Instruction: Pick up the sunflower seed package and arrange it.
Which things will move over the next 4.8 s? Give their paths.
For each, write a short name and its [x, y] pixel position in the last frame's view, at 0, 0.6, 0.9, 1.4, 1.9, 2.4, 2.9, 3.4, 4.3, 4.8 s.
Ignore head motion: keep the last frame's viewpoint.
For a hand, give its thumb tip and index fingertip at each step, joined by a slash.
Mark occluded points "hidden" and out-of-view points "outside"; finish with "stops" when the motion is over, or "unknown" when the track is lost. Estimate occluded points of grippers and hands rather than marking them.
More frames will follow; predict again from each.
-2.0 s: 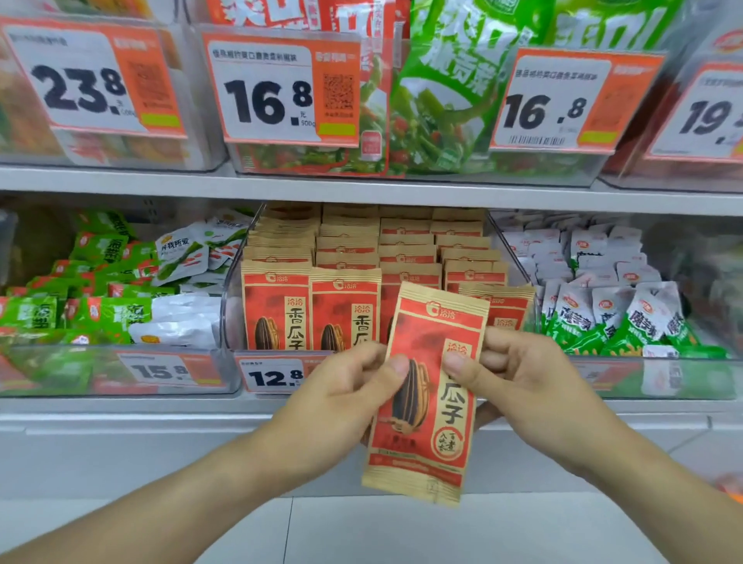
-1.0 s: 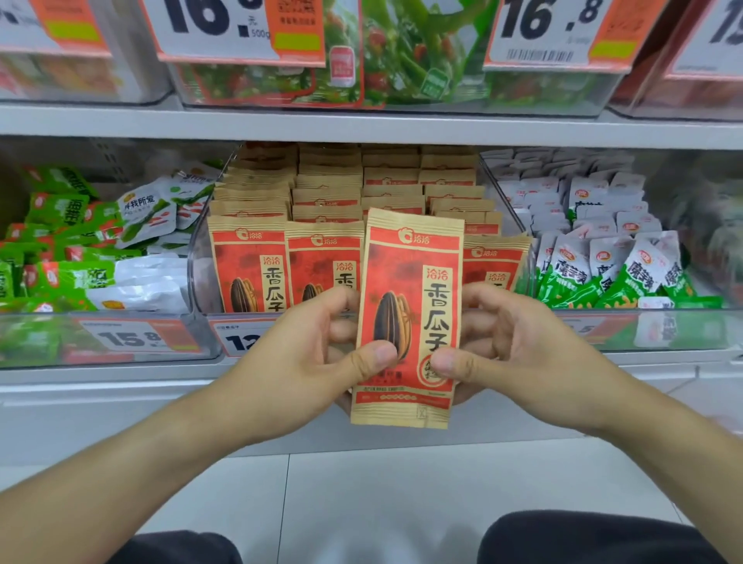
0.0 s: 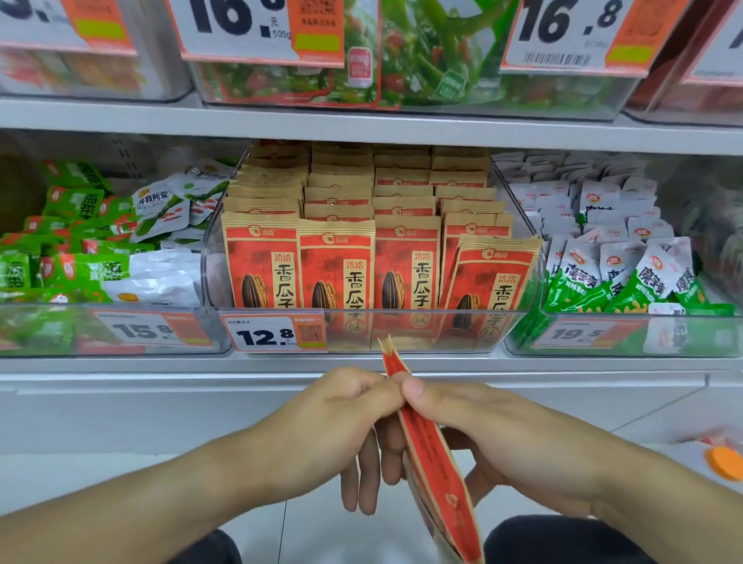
red and tan sunflower seed packet: [434, 463] [423, 488] [408, 487] [390, 455] [392, 469] [386, 471] [380, 519] [388, 497] [400, 457] [397, 463]
left hand: [418, 379]/[402, 448] [415, 431]/[382, 473] [410, 466]/[404, 506] [389, 453]/[379, 478] [373, 454]/[372, 506] [375, 448]/[362, 404] [400, 422]/[401, 446] [393, 408]/[414, 429] [385, 490]/[374, 513] [403, 470]/[383, 490]
right hand: [407, 352]/[367, 399] [391, 385]/[376, 421] [371, 425]/[376, 476] [414, 511]/[359, 438] [398, 445]/[398, 472] [406, 430]/[401, 469] [389, 431]/[389, 466] [403, 430]/[402, 435] [399, 429]/[416, 443] [407, 497]/[410, 479]

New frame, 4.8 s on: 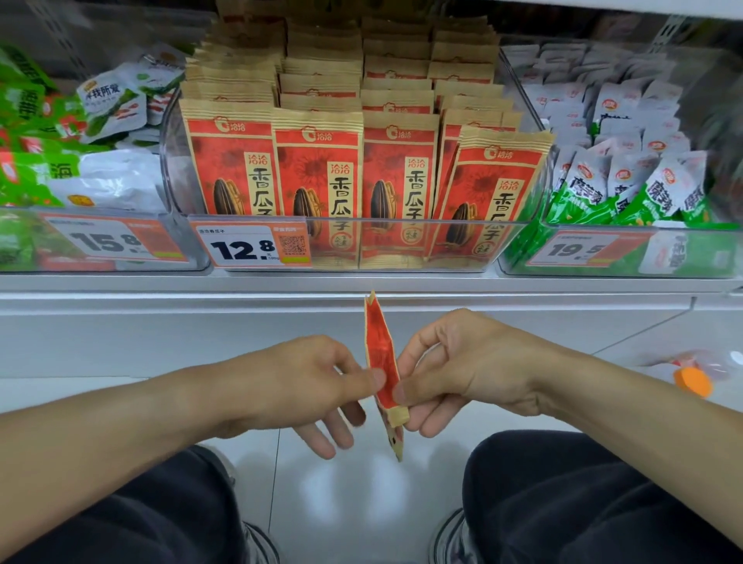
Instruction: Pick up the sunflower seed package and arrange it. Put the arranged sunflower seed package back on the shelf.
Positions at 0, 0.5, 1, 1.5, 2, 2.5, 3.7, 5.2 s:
red and tan sunflower seed packet: [384, 372] [375, 391] [356, 366] [358, 377] [389, 349] [392, 326] [395, 263] [403, 190]
left hand: [390, 378]/[370, 398] [357, 363]/[370, 355] [340, 316]/[352, 279] [374, 307]/[370, 274] [395, 374]/[375, 241] [375, 389]/[368, 240] [391, 320]/[389, 293] [374, 157]/[385, 150]
right hand: [393, 402]/[397, 387] [373, 389]/[393, 381] [399, 312]/[412, 324] [390, 320]/[392, 324] [422, 278]/[427, 294] [411, 309]/[406, 274] [422, 287]/[410, 261] [448, 108]/[434, 87]

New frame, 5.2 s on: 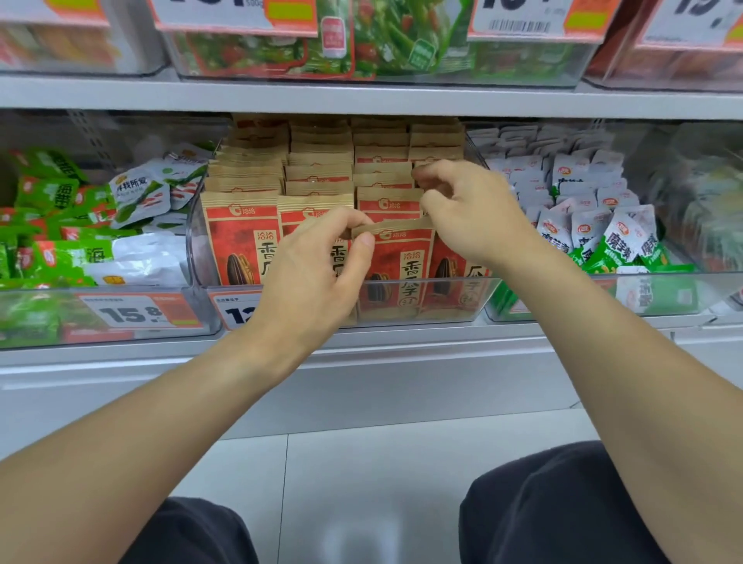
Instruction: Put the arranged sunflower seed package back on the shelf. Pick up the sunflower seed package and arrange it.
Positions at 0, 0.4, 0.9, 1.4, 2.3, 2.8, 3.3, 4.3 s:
red and tan sunflower seed packet: [389, 206] [390, 204] [407, 191] [479, 108] [341, 273] [381, 229] [375, 281] [394, 326]
left hand: [367, 232]/[376, 225] [358, 249]/[366, 213] [375, 241]/[365, 193] [293, 178]/[320, 168] [299, 202]/[336, 242] [370, 264]/[367, 256] [329, 231]/[355, 248] [359, 222]/[360, 262]
right hand: [426, 189]/[413, 171] [394, 192]/[414, 189] [429, 162]/[443, 155] [549, 71]/[605, 66] [364, 268]/[362, 273] [405, 311]/[389, 248] [413, 328]/[386, 286] [374, 221]/[380, 260]

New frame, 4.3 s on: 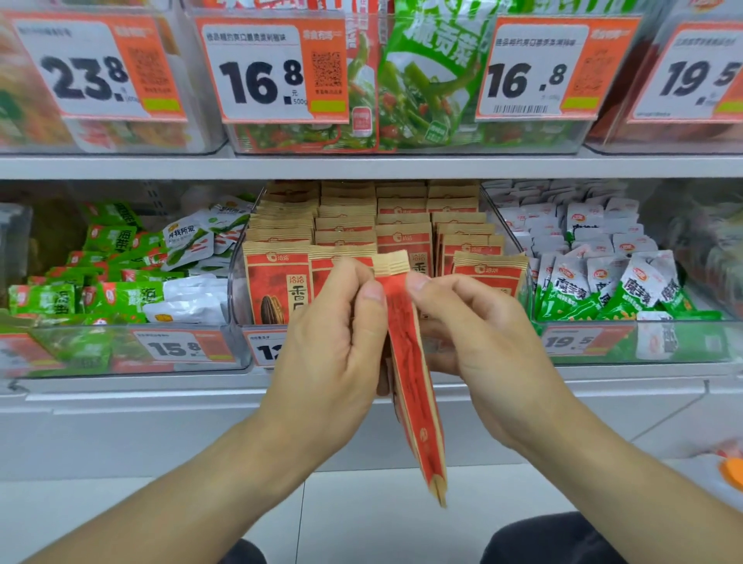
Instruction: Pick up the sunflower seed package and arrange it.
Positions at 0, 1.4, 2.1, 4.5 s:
red and tan sunflower seed packet: [410, 372] [409, 252] [400, 257] [349, 361]
left hand: [381, 278]/[381, 311] [405, 330]/[399, 361] [420, 331]/[405, 364] [354, 247]/[394, 303]
right hand: [394, 276]/[399, 307] [418, 297]/[409, 260] [414, 299]/[388, 273] [356, 402]/[372, 353]

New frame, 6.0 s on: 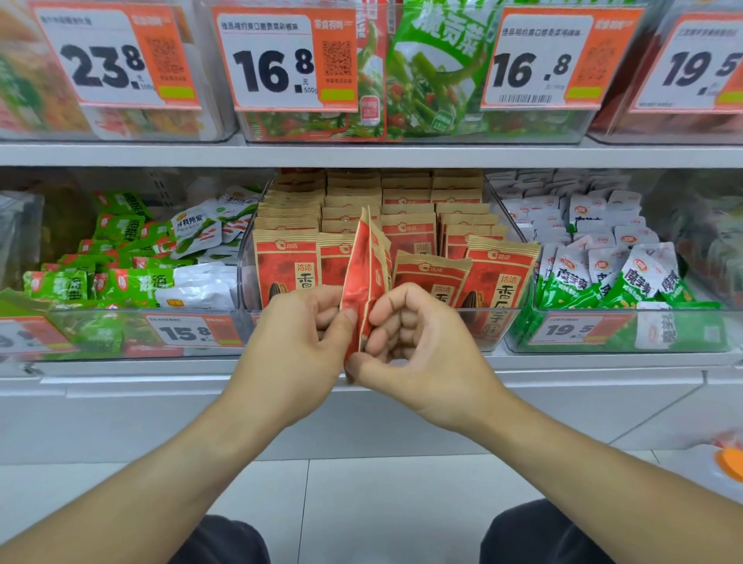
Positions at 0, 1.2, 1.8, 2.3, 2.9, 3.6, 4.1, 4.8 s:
red and tan sunflower seed packet: [366, 288] [350, 304] [366, 337] [382, 404] [374, 469] [401, 450] [411, 405] [408, 407]
left hand: [350, 308]/[378, 314] [317, 289]/[357, 301] [339, 303]/[363, 342] [372, 364]/[383, 384] [410, 376]/[408, 405] [425, 389]/[427, 380] [415, 446]/[429, 369] [419, 441]/[431, 393]
right hand: [347, 364]/[368, 328] [359, 329]/[371, 310] [392, 309]/[391, 301] [406, 377]/[394, 385] [406, 381]/[401, 437] [434, 370]/[424, 421] [419, 391]/[407, 375] [416, 425]/[409, 361]

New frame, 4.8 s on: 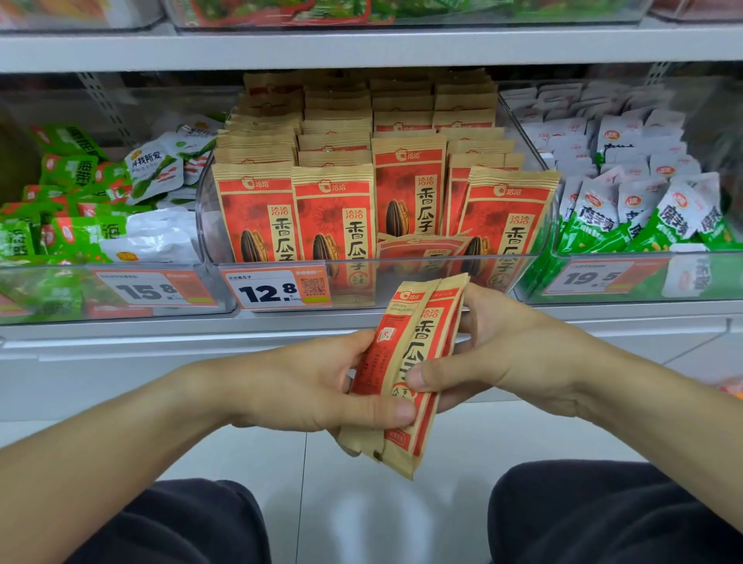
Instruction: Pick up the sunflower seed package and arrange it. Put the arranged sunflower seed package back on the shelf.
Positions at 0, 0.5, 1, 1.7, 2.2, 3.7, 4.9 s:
red and tan sunflower seed packet: [404, 372] [378, 350] [483, 186] [436, 166] [421, 188] hidden hidden
red and tan sunflower seed packet: [409, 192] [409, 192] [409, 192] hidden hidden [419, 159] [409, 240]
left hand: [416, 412]/[430, 354] [355, 417]/[405, 370] [372, 249]/[371, 193] [394, 215]/[398, 214] [395, 218]/[370, 164] [355, 176]/[375, 182] [366, 151]/[406, 186]
right hand: [413, 392]/[406, 319] [428, 373]/[427, 283] [516, 218]/[528, 177] [474, 151]/[474, 131] [456, 155]/[445, 165] [455, 126]/[471, 124] [465, 112]/[449, 121]

